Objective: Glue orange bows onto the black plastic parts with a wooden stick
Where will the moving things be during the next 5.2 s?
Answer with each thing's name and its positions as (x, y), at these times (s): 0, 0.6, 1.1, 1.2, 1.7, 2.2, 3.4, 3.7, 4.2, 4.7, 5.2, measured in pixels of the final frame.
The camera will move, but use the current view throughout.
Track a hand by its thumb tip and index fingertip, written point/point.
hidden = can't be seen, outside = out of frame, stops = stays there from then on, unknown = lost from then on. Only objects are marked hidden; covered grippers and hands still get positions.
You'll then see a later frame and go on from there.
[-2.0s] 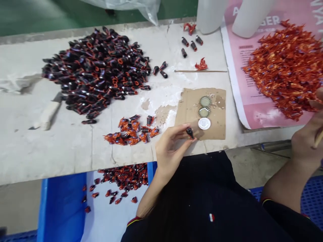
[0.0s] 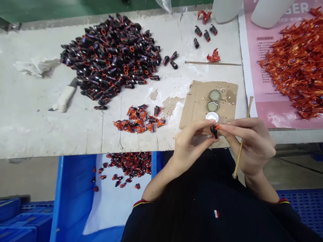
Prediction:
wooden glue stick: (243, 138) (233, 140) (236, 155) (237, 156) (234, 162) (228, 154) (220, 152) (221, 153) (224, 154) (227, 156) (227, 155)
black plastic part: (214, 132) (213, 129) (212, 141) (212, 144) (211, 158) (209, 144) (205, 139) (204, 140) (202, 141) (203, 147) (204, 149)
orange bow: (218, 127) (215, 136) (215, 146) (215, 148) (215, 161) (210, 149) (206, 142) (206, 142) (207, 143) (207, 149) (208, 150)
left hand: (218, 142)/(216, 123) (213, 139)/(218, 132) (213, 144)/(227, 143) (215, 155)/(224, 151) (224, 184)/(218, 160) (214, 154)/(217, 140) (212, 145)/(209, 135) (211, 146)/(208, 137) (211, 149)/(195, 151) (212, 156)/(205, 140) (222, 163)/(192, 156)
right hand: (220, 130)/(218, 126) (210, 140)/(220, 137) (209, 150)/(209, 143) (210, 151)/(211, 145) (209, 164)/(213, 163) (207, 148)/(203, 142) (202, 145)/(196, 141) (202, 146)/(197, 139) (205, 148)/(199, 143) (208, 150)/(200, 149) (207, 152)/(202, 150)

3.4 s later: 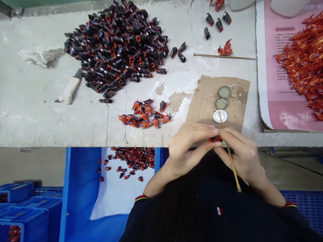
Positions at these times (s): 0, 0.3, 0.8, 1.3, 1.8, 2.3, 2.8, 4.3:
wooden glue stick: (230, 152) (230, 153) (234, 155) (238, 157) (239, 157) (241, 158) (238, 156) (236, 159)
black plastic part: (214, 138) (213, 139) (211, 140) (212, 146) (213, 149) (214, 149) (212, 149) (210, 141)
orange bow: (215, 141) (215, 141) (216, 142) (217, 148) (218, 150) (220, 151) (218, 151) (216, 144)
left hand: (221, 144)/(221, 134) (220, 146)/(219, 137) (221, 149)/(204, 151) (221, 157)/(218, 140) (234, 165)/(202, 155) (236, 169)/(206, 157) (231, 170)/(211, 149) (221, 146)/(202, 140)
right hand: (209, 144)/(204, 140) (210, 145)/(205, 138) (213, 148)/(208, 142) (216, 150)/(209, 148) (216, 152)/(211, 150) (219, 152)/(213, 151) (219, 151)/(211, 149) (213, 151)/(217, 154)

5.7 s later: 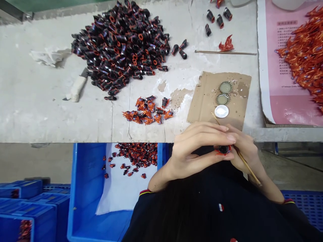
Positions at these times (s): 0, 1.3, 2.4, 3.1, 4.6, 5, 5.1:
wooden glue stick: (238, 152) (240, 155) (239, 148) (237, 146) (275, 223) outside outside
black plastic part: (222, 149) (224, 140) (222, 134) (219, 136) (248, 232) outside hidden
orange bow: (224, 152) (225, 142) (222, 137) (220, 139) (254, 228) outside outside
left hand: (238, 159)/(240, 147) (240, 143)/(251, 137) (237, 141)/(244, 132) (235, 145)/(241, 133) unknown
right hand: (218, 148)/(212, 147) (214, 140)/(207, 139) (213, 140)/(208, 136) (215, 138)/(212, 141) (233, 197)/(234, 206) outside outside

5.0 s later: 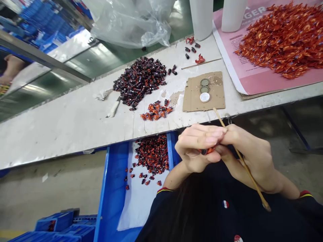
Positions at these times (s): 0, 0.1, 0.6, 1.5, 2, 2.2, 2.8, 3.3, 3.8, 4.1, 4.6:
wooden glue stick: (240, 158) (246, 166) (223, 133) (216, 92) (214, 92) (216, 92) (231, 83) (225, 80) (230, 76) (228, 75) (218, 81)
black plastic part: (204, 152) (207, 152) (196, 121) (185, 107) (184, 105) (175, 107) (166, 102) (159, 99) stops
orange bow: (210, 150) (213, 151) (201, 119) (186, 105) (186, 104) (174, 108) (166, 103) (161, 99) stops
black plastic part: hidden hidden hidden hidden hidden hidden (164, 82) (178, 99) (189, 99) (195, 100) (196, 101)
left hand: (217, 165)/(216, 142) (216, 168)/(217, 144) (203, 122)/(200, 116) (191, 101)/(182, 95) (190, 100)/(182, 93) (175, 101)/(171, 95) (162, 84)/(165, 84) (186, 100)/(185, 97) (195, 103)/(192, 91) (201, 104)/(198, 93) (203, 104)/(199, 94)
right hand: (207, 154)/(207, 154) (213, 154)/(210, 158) (202, 124)/(203, 128) (208, 100)/(201, 89) (205, 98)/(201, 92) (208, 97)/(201, 90) (219, 84)/(214, 66) (215, 86)/(209, 71) (227, 68)/(224, 71) (227, 67)/(224, 70) (215, 77)/(212, 79)

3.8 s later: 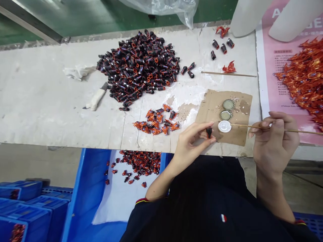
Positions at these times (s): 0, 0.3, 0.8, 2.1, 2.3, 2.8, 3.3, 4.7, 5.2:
wooden glue stick: (278, 129) (278, 128) (260, 130) (258, 133) (292, 144) outside outside (247, 157) (246, 157)
black plastic part: (209, 132) (215, 133) (216, 134) (214, 133) (215, 133) (214, 134) (218, 137) (230, 142) (229, 143)
orange bow: hidden hidden hidden hidden hidden hidden outside (230, 145) (230, 147)
left hand: (217, 141)/(216, 124) (222, 141)/(222, 126) (225, 144)/(224, 128) (223, 142)/(222, 127) (221, 141)/(221, 127) (220, 140)/(220, 126) (223, 144)/(227, 130) (235, 153)/(241, 137) (235, 152)/(241, 141)
right hand: (279, 119)/(269, 115) (281, 118)/(272, 116) (256, 122)/(251, 121) (255, 126)/(250, 124) (295, 143)/(301, 132) outside (318, 131)/(319, 130) (227, 147)/(234, 147) (226, 148)/(235, 146)

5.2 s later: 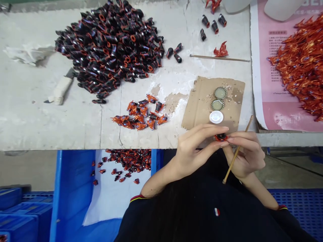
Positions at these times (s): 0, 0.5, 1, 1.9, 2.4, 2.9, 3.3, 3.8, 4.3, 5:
wooden glue stick: (238, 149) (236, 150) (237, 172) outside outside (315, 148) (296, 136) (270, 132) (275, 123) (272, 119)
black plastic part: (221, 136) (220, 140) (209, 151) (315, 195) outside (146, 131) hidden hidden hidden hidden
orange bow: (222, 139) (223, 139) (214, 154) outside outside (155, 126) hidden hidden hidden hidden
black plastic part: hidden hidden hidden hidden hidden hidden (95, 100) (175, 135) (200, 133) (209, 128)
left hand: (227, 144)/(233, 132) (223, 146)/(230, 140) (217, 167)/(214, 152) outside outside (164, 127)/(158, 124) (94, 96)/(96, 96) (182, 141)/(181, 130) (209, 140)/(206, 126) (217, 135)/(214, 122)
right hand: (218, 140)/(227, 139) (217, 139)/(225, 138) (212, 153)/(208, 149) (291, 195)/(301, 188) (316, 173)/(319, 166) (291, 134)/(283, 123) (289, 126)/(268, 114) (241, 122)/(249, 110) (260, 114)/(262, 104) (263, 110)/(263, 103)

